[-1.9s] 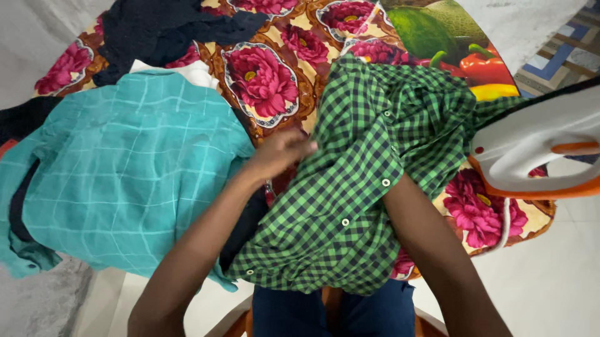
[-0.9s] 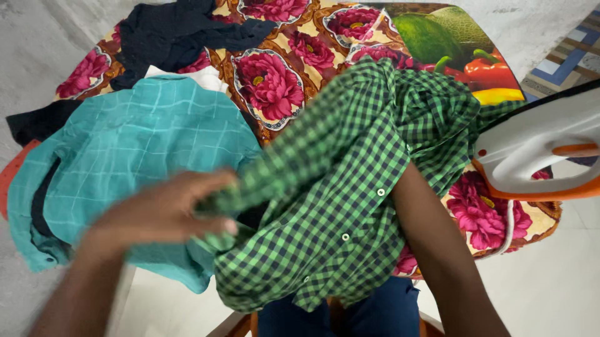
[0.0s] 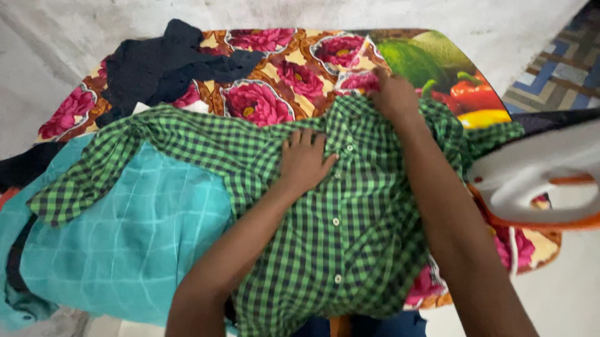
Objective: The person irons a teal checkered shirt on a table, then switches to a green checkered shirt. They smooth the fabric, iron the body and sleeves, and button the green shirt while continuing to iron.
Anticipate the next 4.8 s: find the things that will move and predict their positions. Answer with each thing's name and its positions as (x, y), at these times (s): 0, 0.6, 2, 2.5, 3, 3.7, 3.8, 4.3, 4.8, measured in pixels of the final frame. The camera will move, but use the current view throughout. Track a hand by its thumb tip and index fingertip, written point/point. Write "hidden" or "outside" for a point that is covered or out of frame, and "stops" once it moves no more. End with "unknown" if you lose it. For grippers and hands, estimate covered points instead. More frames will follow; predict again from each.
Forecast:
green checkered shirt: (328, 201) (328, 194) (330, 212) (348, 209) (355, 207) (355, 201) (353, 198) (352, 206) (354, 209)
white and orange iron: (539, 180) (539, 180) (539, 180) outside outside (429, 175) (432, 166) (394, 138) (382, 139)
floral table cloth: (284, 101) (282, 102) (296, 102) stops
left hand: (335, 155)/(322, 135) (330, 155)/(321, 136) (383, 191)/(357, 190) (477, 273)/(477, 279) (499, 251)/(483, 247) (322, 77)/(316, 70) (322, 78)/(322, 74) (346, 128)/(346, 117) (312, 128)/(305, 131)
right hand: (370, 93)/(377, 73) (460, 35)/(493, 23) outside outside outside (412, 149)/(414, 118) (415, 140)/(418, 113) (386, 121)/(388, 88) (376, 124)/(372, 91)

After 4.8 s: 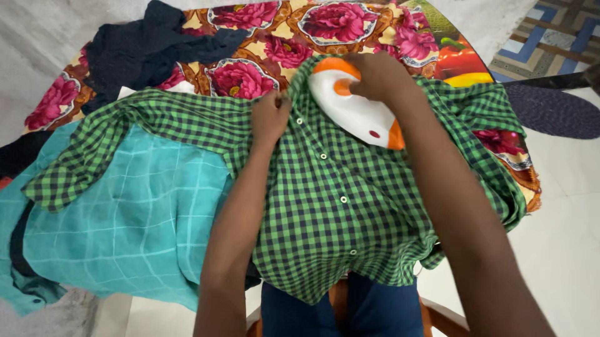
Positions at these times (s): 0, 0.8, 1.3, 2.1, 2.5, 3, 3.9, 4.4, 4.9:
white and orange iron: (356, 103) (348, 86) (356, 89) (369, 104) (355, 110) (359, 122) (400, 145) (399, 107) (377, 97)
left hand: (288, 96)/(282, 100) (207, 86)/(199, 80) (271, 95)/(266, 86) (291, 82)/(290, 86) (299, 82)/(299, 79) (279, 100)/(279, 92) (300, 106)/(282, 88) (298, 104)/(283, 88) (312, 67)/(285, 62)
right hand: (349, 88)/(345, 54) (349, 58)/(349, 44) (353, 65)/(353, 35) (362, 89)/(357, 56) (348, 99)/(335, 71) (364, 115)/(336, 90) (400, 127)/(400, 103) (393, 89)/(407, 59) (375, 77)/(388, 58)

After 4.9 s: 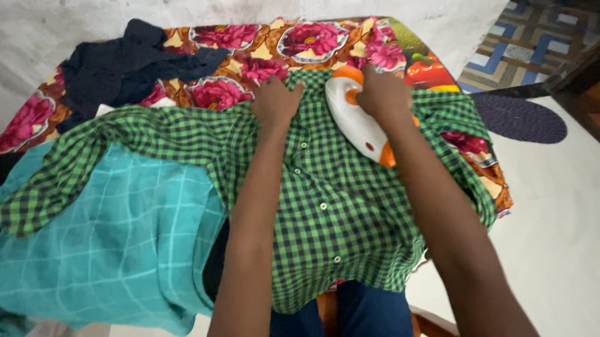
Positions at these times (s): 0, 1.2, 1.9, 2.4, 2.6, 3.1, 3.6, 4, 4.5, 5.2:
green checkered shirt: (319, 183) (318, 182) (318, 180) (320, 178) (319, 185) (322, 191) (304, 185) (303, 185) (303, 190) (301, 196)
white and orange iron: (361, 114) (341, 109) (350, 122) (355, 130) (335, 146) (327, 157) (389, 211) (386, 157) (372, 150) (368, 152)
left hand: (297, 86)/(270, 82) (220, 113)/(212, 109) (292, 117)/(287, 116) (289, 100)/(286, 102) (290, 91)/(292, 92) (265, 132)/(263, 114) (250, 131)/(243, 121) (203, 147)/(180, 156) (221, 176)/(210, 199) (242, 262)/(249, 269)
right hand: (358, 96)/(369, 77) (342, 94)/(340, 74) (350, 106)/(346, 81) (352, 117)/(349, 92) (332, 140)/(313, 117) (324, 152)/(306, 132) (392, 202)/(374, 174) (384, 143)/(383, 114) (373, 134)/(373, 110) (369, 134)/(370, 109)

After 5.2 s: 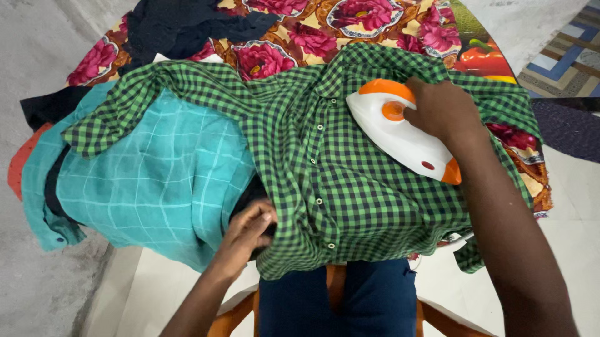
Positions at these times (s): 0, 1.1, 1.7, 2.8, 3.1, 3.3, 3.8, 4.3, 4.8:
green checkered shirt: (333, 159) (333, 161) (335, 162) (348, 157) (349, 163) (349, 163) (338, 159) (341, 161) (335, 162)
white and orange iron: (403, 129) (404, 128) (408, 124) (404, 120) (405, 117) (406, 115) (415, 105) (394, 101) (362, 109)
left hand: (268, 213)/(273, 221) (245, 211)/(226, 219) (334, 83)/(326, 79) (262, 198)/(245, 197) (254, 224)/(225, 227) (305, 167)/(291, 167) (341, 88)/(335, 69) (311, 67)/(307, 61) (313, 62)/(314, 59)
right hand: (407, 111)/(413, 86) (405, 109)/(411, 88) (413, 95)/(423, 82) (403, 102)/(417, 80) (410, 94)/(427, 76) (407, 93)/(420, 71) (420, 78)/(445, 55) (395, 90)/(390, 67) (360, 101)/(348, 78)

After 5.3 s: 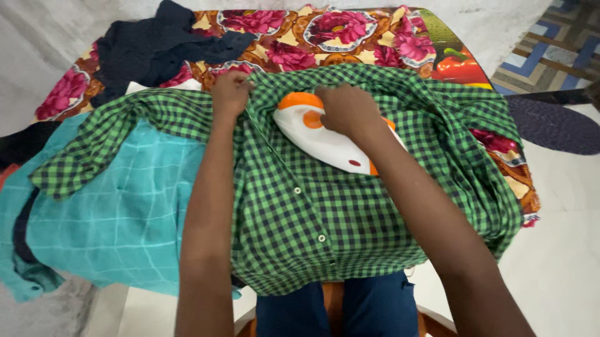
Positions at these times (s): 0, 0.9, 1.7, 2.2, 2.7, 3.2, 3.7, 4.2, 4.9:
green checkered shirt: (314, 178) (314, 199) (321, 165) (325, 171) (321, 170) (321, 167) (322, 166) (325, 161) (328, 159)
white and orange iron: (330, 133) (339, 160) (438, 146) (405, 109) (386, 105) (419, 111) (446, 151) (534, 183) (587, 255)
left hand: (251, 84)/(249, 84) (257, 97)/(248, 94) (337, 109)/(342, 94) (348, 102)/(349, 88) (328, 93)/(336, 79) (335, 91)/(332, 75) (332, 88)/(326, 71) (328, 83)/(322, 65) (445, 121)/(450, 114)
right hand: (323, 116)/(320, 97) (337, 150)/(321, 127) (432, 130)/(454, 100) (401, 88)/(420, 60) (383, 81)/(402, 48) (413, 88)/(436, 58) (442, 126)/(463, 102) (494, 167)/(512, 135) outside

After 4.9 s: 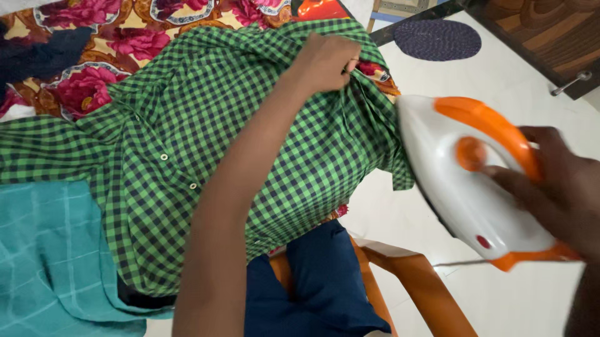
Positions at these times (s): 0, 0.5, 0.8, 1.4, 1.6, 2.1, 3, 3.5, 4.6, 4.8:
green checkered shirt: (239, 145) (235, 151) (238, 144) (249, 152) (249, 157) (255, 154) (252, 155) (249, 158) (244, 149) (240, 151)
white and orange iron: (478, 178) (371, 139) (363, 115) (350, 110) (338, 104) (306, 67) (296, 52) (284, 47) (250, 41) (244, 48)
left hand: (343, 75)/(346, 66) (352, 58)/(347, 46) (322, 44)/(305, 53) (283, 50)/(288, 18) (276, 42)/(286, 13) (257, 29)/(263, 6) (233, 52)/(232, 45) (212, 43)/(204, 35) (186, 27)/(172, 18) (176, 18)/(164, 11)
right hand: (490, 169)/(516, 138) (359, 121)/(378, 98) (350, 93)/(370, 70) (340, 85)/(360, 69) (328, 82)/(346, 62) (302, 41)/(313, 14) (286, 36)/(287, 8) (276, 33)/(271, 4) (242, 27)/outside (243, 37)/(227, 11)

